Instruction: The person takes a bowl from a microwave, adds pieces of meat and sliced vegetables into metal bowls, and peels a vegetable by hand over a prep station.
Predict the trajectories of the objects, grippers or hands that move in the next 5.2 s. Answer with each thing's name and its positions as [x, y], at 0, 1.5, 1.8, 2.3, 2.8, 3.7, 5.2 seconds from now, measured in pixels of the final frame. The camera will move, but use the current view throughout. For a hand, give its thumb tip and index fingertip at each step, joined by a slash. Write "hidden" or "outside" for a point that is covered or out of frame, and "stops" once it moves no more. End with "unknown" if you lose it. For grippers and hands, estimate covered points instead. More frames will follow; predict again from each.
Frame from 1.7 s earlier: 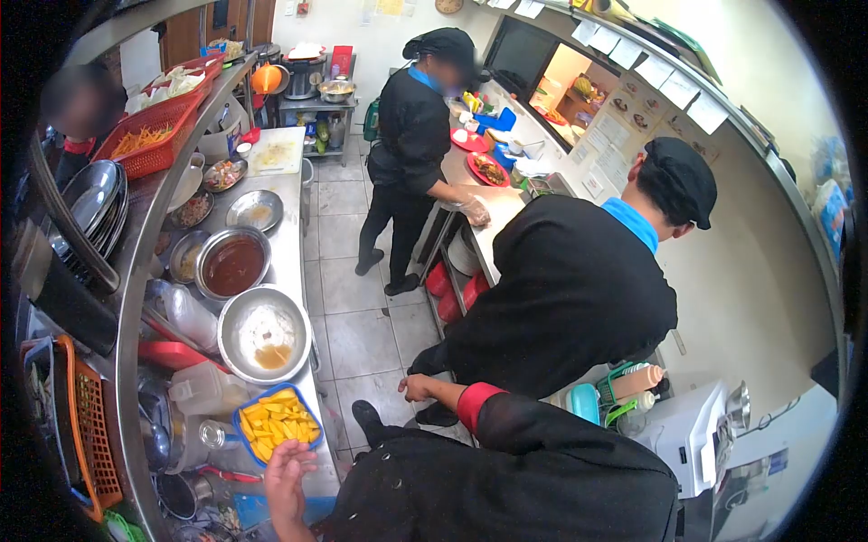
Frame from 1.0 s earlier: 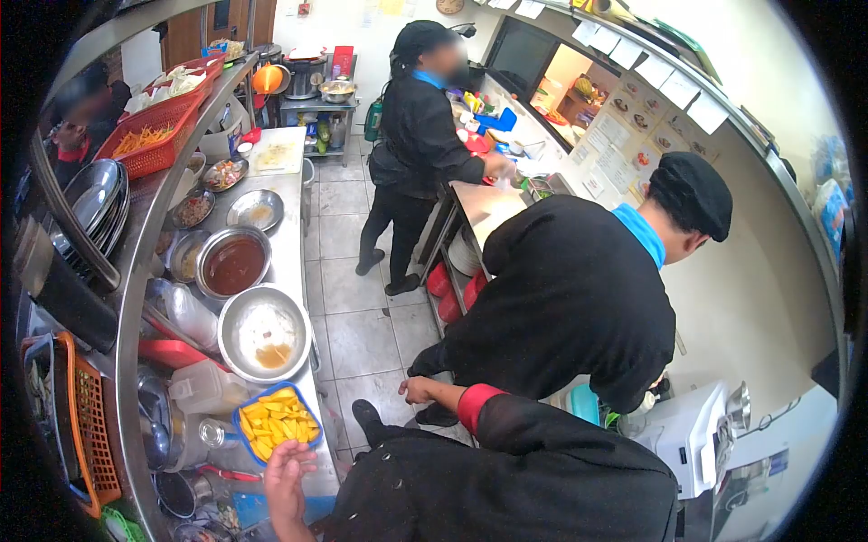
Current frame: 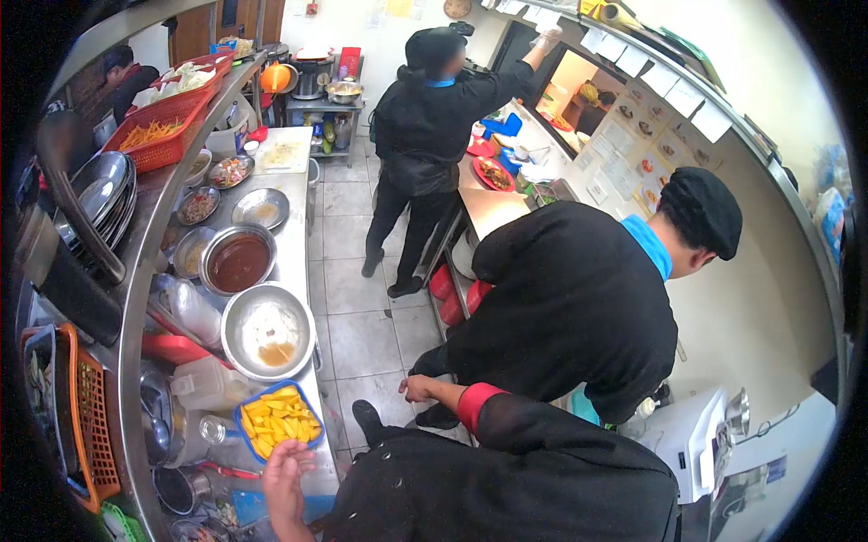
round shallow metal plate: [94, 187] [94, 187] [90, 195] [114, 134] [212, 227] [280, 476] [254, 429]
left hand: [290, 456]/[292, 439] [275, 505]/[268, 490] [286, 501]/[274, 488] [316, 504]/[299, 496] [311, 493]/[297, 485] [304, 512]/[288, 510] [263, 451]/[250, 453]
right hand: [409, 399]/[398, 389] [141, 157]/[144, 152] [104, 175]/[112, 151] [130, 76]/[132, 84] [214, 164]/[192, 166] [261, 432]/[223, 424] [258, 166]/[259, 157]

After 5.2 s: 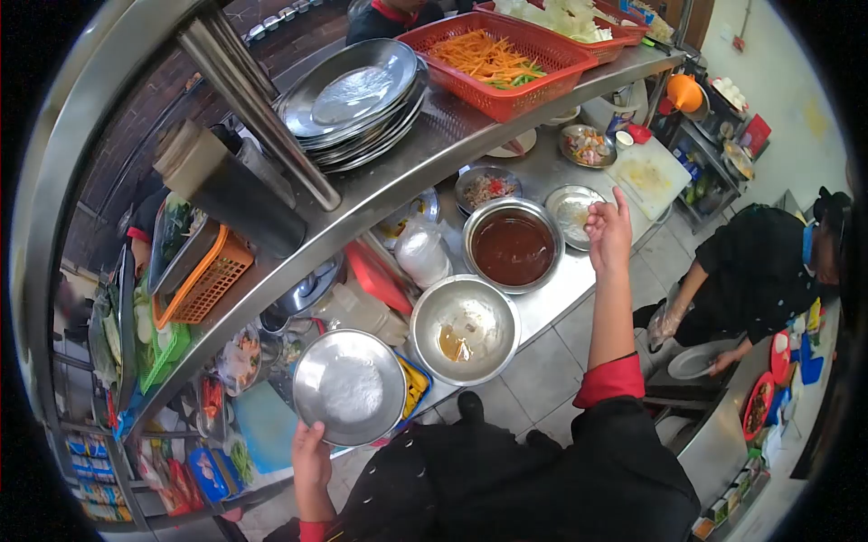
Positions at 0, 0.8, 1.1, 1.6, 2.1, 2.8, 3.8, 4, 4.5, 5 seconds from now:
round shallow metal plate: [350, 386] [364, 397] [370, 390] [377, 399] [366, 400] [307, 413] [309, 429] [307, 442] [302, 438] [301, 460]
left hand: [319, 422]/[317, 403] [323, 415]/[326, 401] [331, 405]/[334, 392] [334, 387]/[342, 386] [334, 382]/[339, 384] [301, 418]/[313, 418] [294, 437]/[308, 435] [293, 453]/[307, 451] [293, 454]/[299, 447] [290, 477]/[292, 471]
right hand: [601, 202]/[613, 186] [592, 196]/[603, 186] [597, 201]/[606, 191] [618, 181]/[625, 172] [620, 207]/[625, 204] [594, 163]/[594, 157] [586, 113]/[605, 113] [560, 103]/[577, 105] [532, 95]/[545, 96] [535, 98]/[540, 98]

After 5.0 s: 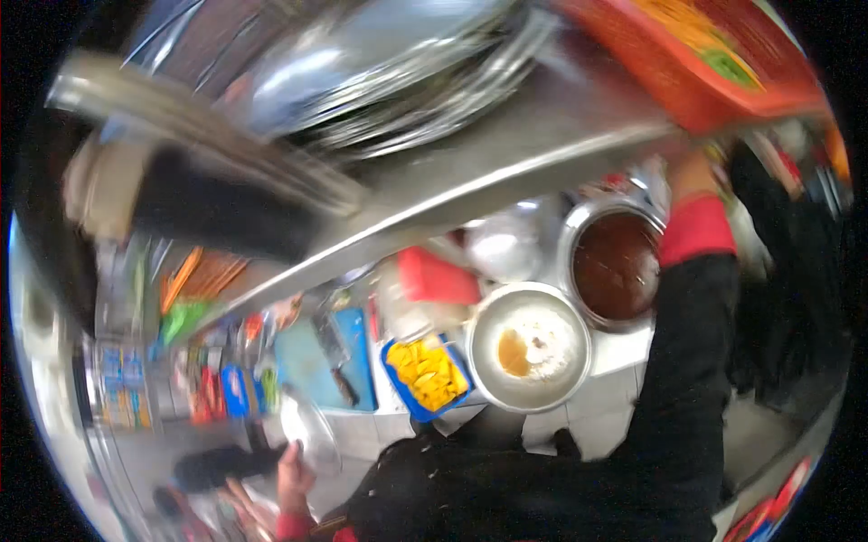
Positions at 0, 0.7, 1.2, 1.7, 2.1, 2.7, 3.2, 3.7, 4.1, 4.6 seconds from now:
round shallow metal plate: [309, 431] [293, 403] [300, 375] stops
small plastic packet of pink meat: hidden hidden hidden hidden hidden [227, 391] [227, 401] [212, 387] [226, 379] [258, 385]
left hand: [295, 441]/[300, 433] [288, 430]/[294, 426] [270, 401]/[279, 405] [228, 376]/[229, 379] [205, 395]/[208, 392] [223, 389]/[223, 387] [221, 396]/[220, 395] [215, 386]/[211, 387] [224, 391]/[216, 374] [253, 389]/[253, 380]
right hand: [692, 78]/[697, 79] [494, 404]/[493, 340] [256, 440]/[237, 401] [215, 410]/[209, 390] [234, 412]/[229, 395] [254, 410]/[248, 393] [262, 410]/[256, 392] [255, 408]/[253, 393] [231, 386]/[232, 370] [258, 390]/[262, 379]

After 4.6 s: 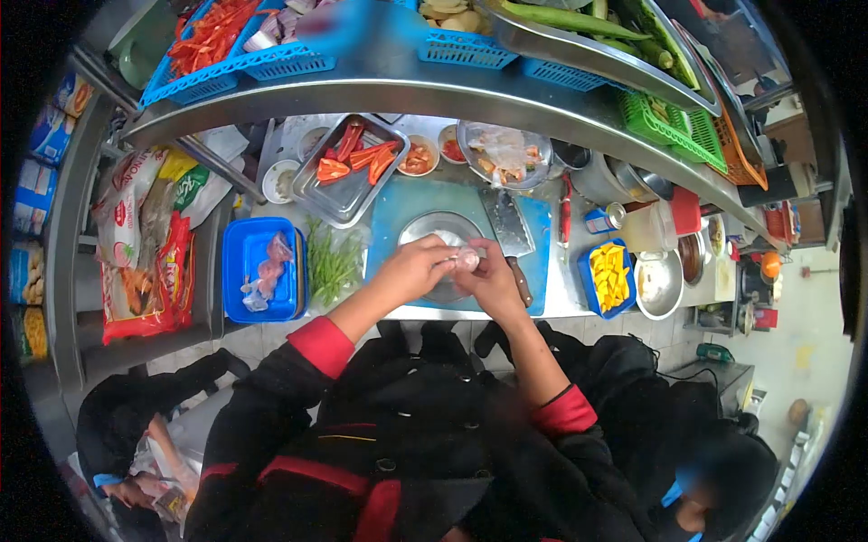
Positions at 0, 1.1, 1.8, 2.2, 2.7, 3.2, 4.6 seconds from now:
small plastic packet of pink meat: [465, 259] [443, 261] [457, 249] [447, 250] [404, 231] [235, 259] hidden
left hand: [452, 264]/[460, 248] [441, 241]/[449, 248] [448, 239]/[452, 246] [451, 231]/[456, 237] [385, 205]/[388, 216] [223, 262]/[205, 255] [236, 265]/[232, 260]
right hand: [458, 267]/[462, 250] [458, 249]/[448, 240] [472, 239]/[463, 233] [459, 239]/[450, 236] [460, 250]/[457, 236] [401, 254]/[398, 238] [406, 254]/[397, 251]

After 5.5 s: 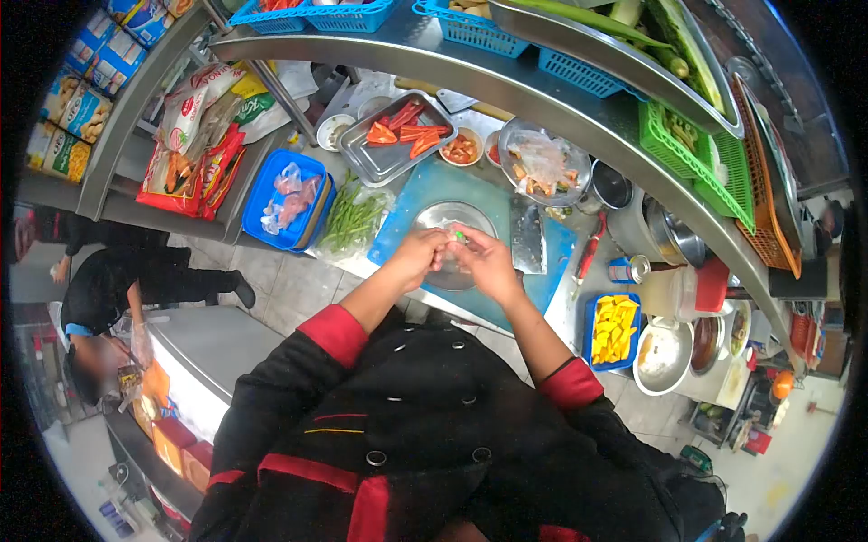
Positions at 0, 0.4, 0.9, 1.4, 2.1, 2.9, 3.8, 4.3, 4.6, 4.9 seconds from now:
small plastic packet of pale shrimp: [456, 237] [467, 242] [462, 241] [454, 245] [447, 244] [417, 217] [356, 200] hidden hidden hidden
blue plastic tub of meat packets: [285, 198] [285, 198] [285, 198] [285, 198] [285, 198] [285, 198] [253, 168] [286, 195] [254, 166] [224, 163]
tan rectangular tray: [309, 209] [309, 209] [309, 209] [309, 209] [309, 209] [309, 209] [309, 209] [304, 222] [300, 230] [279, 211]
left hand: [449, 233]/[453, 239] [446, 234]/[449, 241] [420, 228]/[429, 231] [418, 222]/[421, 227] [445, 241]/[443, 240] [404, 197]/[406, 211] [226, 164]/[219, 169] [257, 196]/[251, 196] [224, 172]/[223, 173] [197, 173]/[197, 174]
right hand: [454, 244]/[456, 222] [475, 234]/[465, 223] [465, 247]/[463, 225] [459, 252]/[457, 234] [450, 249]/[448, 233] [465, 237]/[464, 223] [331, 215]/[349, 203] [339, 259]/[352, 246] [299, 226]/[301, 218] [302, 216]/[302, 198]

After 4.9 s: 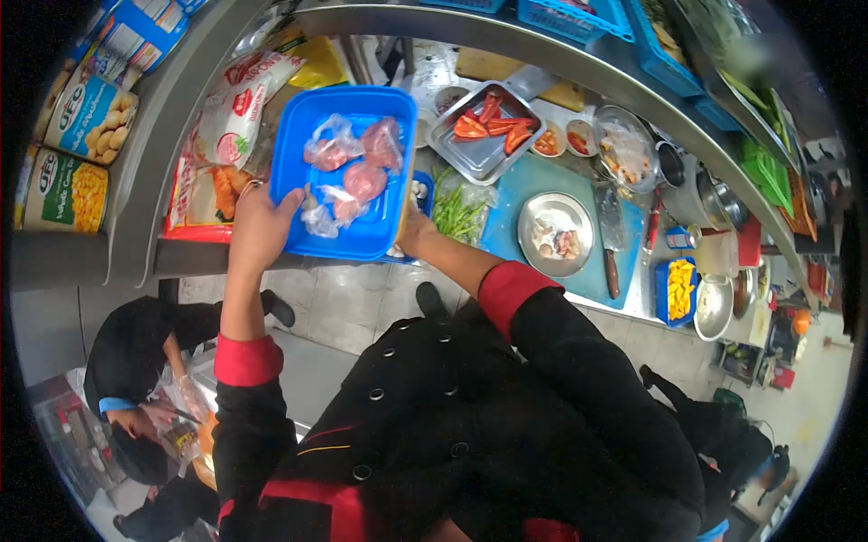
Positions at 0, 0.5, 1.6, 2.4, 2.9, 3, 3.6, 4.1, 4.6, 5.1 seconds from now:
round shallow metal plate: [556, 233] [556, 233] [556, 233] [556, 233] [546, 240] [518, 235] [421, 171] [423, 132] [433, 147] [474, 144]
blue plastic tub of meat packets: [342, 171] [350, 194] [369, 190] [379, 206] [366, 232] stops
tan rectangular tray: [395, 224] [398, 211] [407, 202] hidden hidden hidden hidden hidden hidden hidden
handful of white fish balls: hidden [420, 217] [541, 231] [540, 231] [532, 242] [499, 245] [393, 189] [394, 147] [386, 160] [439, 151]
handful of red pepper strips: hidden hidden hidden hidden hidden hidden outside outside [418, 136] [474, 132]
left hand: [298, 188]/[291, 189] [313, 213]/[307, 216] [339, 207]/[334, 206] [348, 214]/[339, 217] [405, 204]/[395, 180] [451, 229]/[454, 203] [344, 173]/[364, 149] [337, 122]/[364, 109] [341, 130]/[372, 112] [402, 119]/[422, 111]
right hand: [395, 224]/[388, 203] [412, 205]/[404, 207] [550, 235]/[554, 231] [556, 245]/[565, 247] [572, 275]/[579, 262] [567, 270]/[573, 249] outside outside outside outside

